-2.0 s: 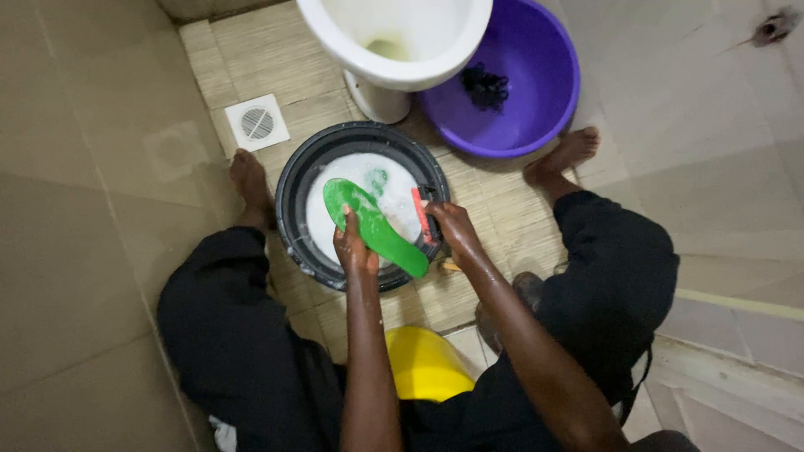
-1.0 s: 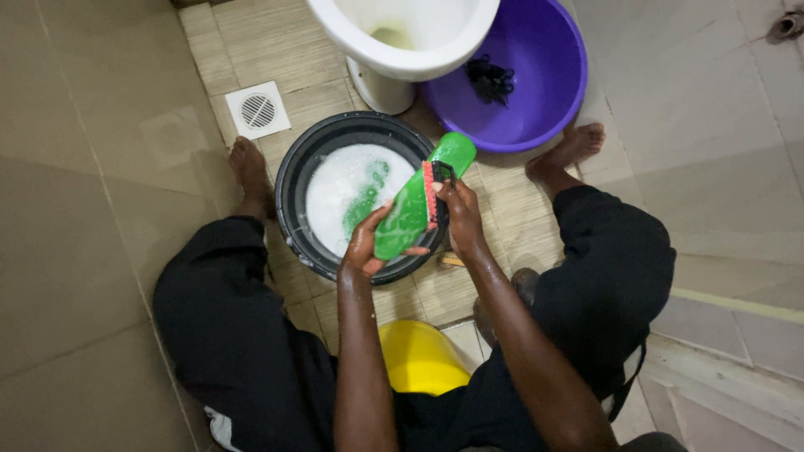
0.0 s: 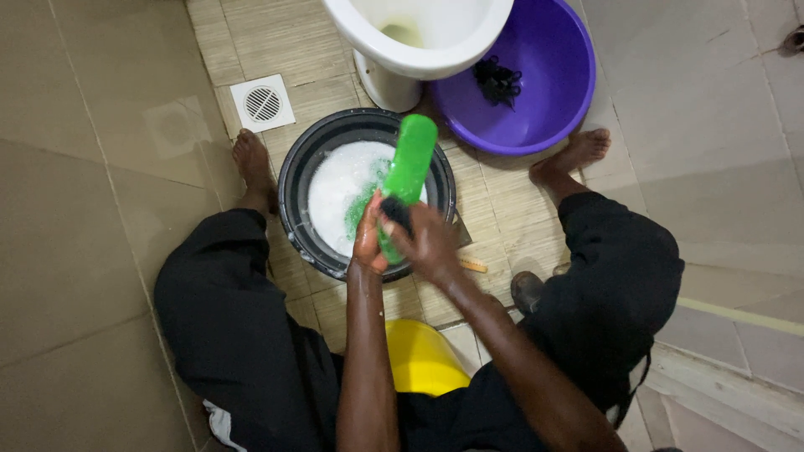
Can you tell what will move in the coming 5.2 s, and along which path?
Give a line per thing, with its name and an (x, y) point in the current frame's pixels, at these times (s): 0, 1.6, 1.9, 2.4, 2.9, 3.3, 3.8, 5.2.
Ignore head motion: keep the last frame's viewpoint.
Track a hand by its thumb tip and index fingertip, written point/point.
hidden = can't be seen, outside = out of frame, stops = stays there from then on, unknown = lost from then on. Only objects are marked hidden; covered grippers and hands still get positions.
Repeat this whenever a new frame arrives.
green shoe insole: (404, 186) (396, 208) (392, 205) (401, 207) (404, 227) (401, 233) (395, 234) (397, 252)
black scrub brush with red bristles: (397, 215) (403, 199) (404, 192) (437, 177) (423, 183) (420, 177) (403, 211) (417, 188)
left hand: (377, 192)/(402, 192) (393, 207)/(405, 211) (384, 212)/(391, 213) (384, 201)/(399, 209) (397, 198)/(411, 191) (402, 210)/(406, 195) (387, 197)/(389, 187) (405, 205)/(410, 186)
right hand: (386, 226)/(405, 220) (389, 218)/(401, 211) (385, 213)/(402, 205) (438, 167)/(438, 175) (418, 179)/(429, 179) (409, 188)/(425, 193) (394, 213)/(411, 213) (405, 191)/(424, 199)

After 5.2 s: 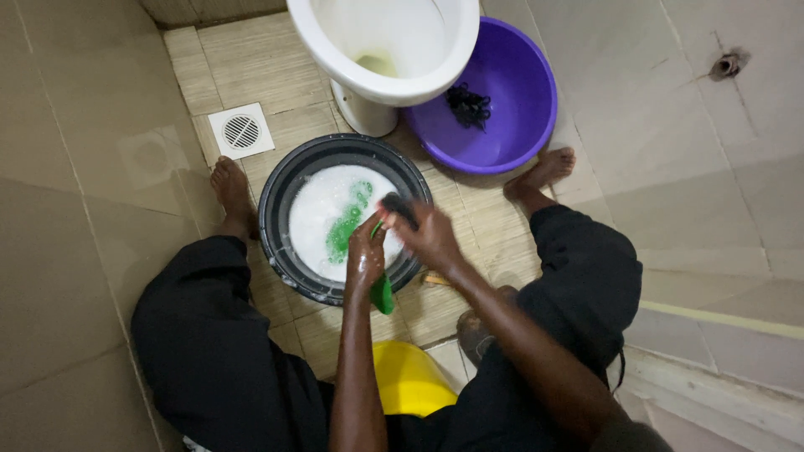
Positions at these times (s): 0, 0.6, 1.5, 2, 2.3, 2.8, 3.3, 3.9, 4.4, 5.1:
green shoe insole: (381, 274) (381, 281) (385, 281) (386, 252) (384, 252) (384, 251) (388, 255) (385, 252) (384, 286) (384, 295)
left hand: (387, 227)/(392, 209) (388, 228)/(394, 207) (391, 228)/(399, 209) (367, 217)/(379, 207) (356, 219)/(366, 210) (357, 216)/(375, 205) (363, 218)/(378, 208) (372, 210)/(376, 198) (381, 222)/(383, 203) (385, 225)/(388, 202)

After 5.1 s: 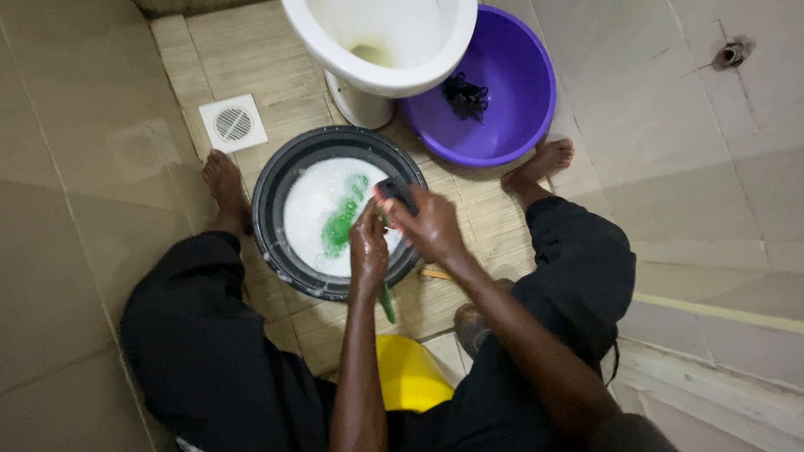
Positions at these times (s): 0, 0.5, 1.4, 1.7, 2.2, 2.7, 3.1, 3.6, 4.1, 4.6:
green shoe insole: (383, 289) (387, 292) (387, 283) (384, 285) (383, 282) (384, 273) (379, 256) (382, 273) (373, 260) (347, 254)
black scrub brush with red bristles: (396, 196) (399, 192) (384, 210) (385, 208) (392, 202) (381, 230) (388, 209) (374, 225) (395, 186) (381, 203)
left hand: (383, 219)/(386, 195) (388, 217)/(390, 200) (377, 217)/(387, 217) (378, 212)/(390, 213) (375, 208)/(383, 201) (354, 199)/(378, 207) (349, 201)/(374, 199) (353, 192)/(375, 190) (345, 214)/(366, 213) (313, 234)/(340, 221)
right hand: (391, 201)/(409, 202) (389, 198)/(409, 198) (375, 218)/(394, 215) (377, 214)/(395, 212) (380, 206)/(402, 210) (372, 230)/(395, 234) (375, 218)/(395, 224) (365, 224)/(386, 223) (387, 181)/(401, 189) (380, 207)/(382, 204)

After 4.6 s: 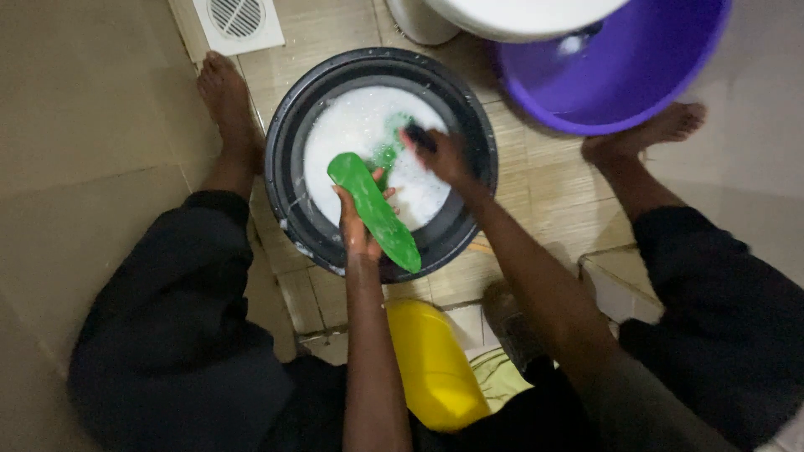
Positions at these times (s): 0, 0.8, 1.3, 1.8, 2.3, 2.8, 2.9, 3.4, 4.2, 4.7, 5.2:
green shoe insole: (374, 213) (357, 210) (369, 212) (375, 205) (361, 201) (376, 219) (364, 214) (355, 205) (351, 189) (391, 210) (374, 166)
black scrub brush with red bristles: (420, 139) (388, 165) (357, 171) (390, 124) (433, 132) (377, 133) (359, 170) (403, 113) (356, 205) (381, 135) (431, 156)
left hand: (335, 185)/(370, 168) (330, 186)/(350, 182) (358, 178)/(359, 169) (358, 176)/(357, 164) (344, 170)/(355, 161) (366, 173)/(371, 169) (359, 174)/(365, 170) (333, 169)/(360, 166) (338, 180)/(352, 172) (377, 181)/(391, 185) (211, 50)/(224, 58)
right hand: (418, 145)/(420, 141) (407, 165)/(408, 169) (361, 172)/(372, 164) (388, 128)/(398, 129) (426, 150)/(429, 134) (366, 151)/(380, 139) (360, 171)/(371, 156) (400, 122)/(407, 121) (354, 214)/(361, 195) (368, 145)/(384, 138) (429, 160)/(428, 153)

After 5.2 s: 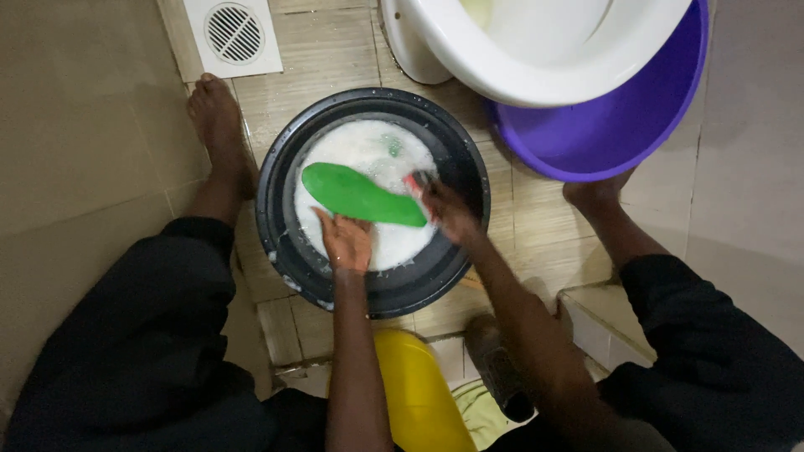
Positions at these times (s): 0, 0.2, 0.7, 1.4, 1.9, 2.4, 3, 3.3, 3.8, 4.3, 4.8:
green shoe insole: (364, 197) (362, 211) (358, 206) (343, 216) (377, 218) (406, 258) (420, 283) (424, 292) (421, 302) (420, 298) (415, 290)
black scrub brush with red bristles: (422, 192) (401, 240) (407, 141) (400, 160) (384, 179) (416, 215) (430, 214) (438, 222) (426, 233) (420, 247) (441, 216)
left hand: (206, 76)/(218, 83) (217, 84)/(217, 82) (213, 67)/(213, 68) (208, 73)/(220, 76) (223, 97)/(216, 85) (376, 224)/(387, 210) (388, 229)/(409, 219) (397, 233)/(418, 229) (393, 233)/(416, 255) (405, 230)/(417, 242) (395, 232)/(413, 225)
right hand: (420, 196)/(419, 189) (398, 241)/(388, 228) (402, 155)/(408, 143) (404, 171)/(408, 164) (370, 190)/(380, 183) (405, 226)/(423, 218) (415, 226)/(429, 223) (423, 233)/(436, 228) (419, 237)/(428, 239) (419, 245)/(424, 250) (435, 212)/(436, 228)

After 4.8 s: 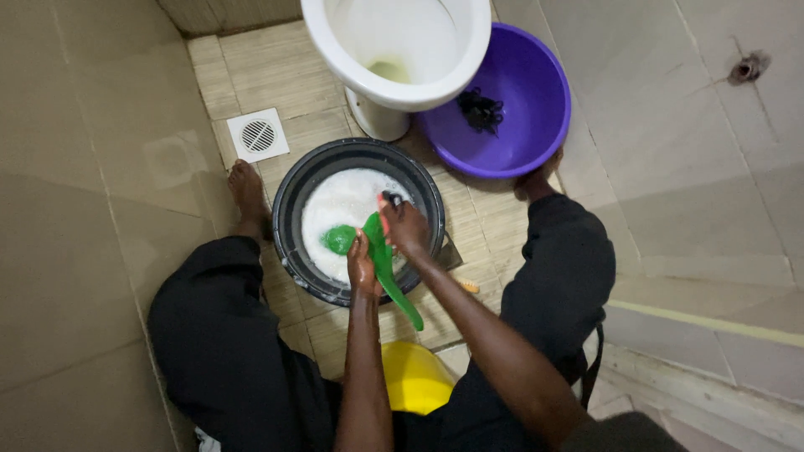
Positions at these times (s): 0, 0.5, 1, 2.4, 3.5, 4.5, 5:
green shoe insole: (386, 272) (383, 264) (377, 261) (382, 276) (369, 267) (375, 304) (372, 278)
black scrub brush with red bristles: (391, 207) (404, 208) (390, 214) (378, 229) (403, 223) (349, 255) (355, 218)
left hand: (360, 225)/(375, 222) (360, 220)/(366, 206) (369, 218)/(365, 220) (371, 229)/(369, 227) (346, 226)/(361, 226) (266, 184)/(247, 169) (245, 174)/(241, 168)
right hand: (384, 203)/(391, 220) (399, 199)/(401, 208) (384, 205)/(391, 214) (369, 233)/(382, 229) (396, 217)/(406, 221) (350, 258)/(357, 249) (351, 227)/(367, 224)

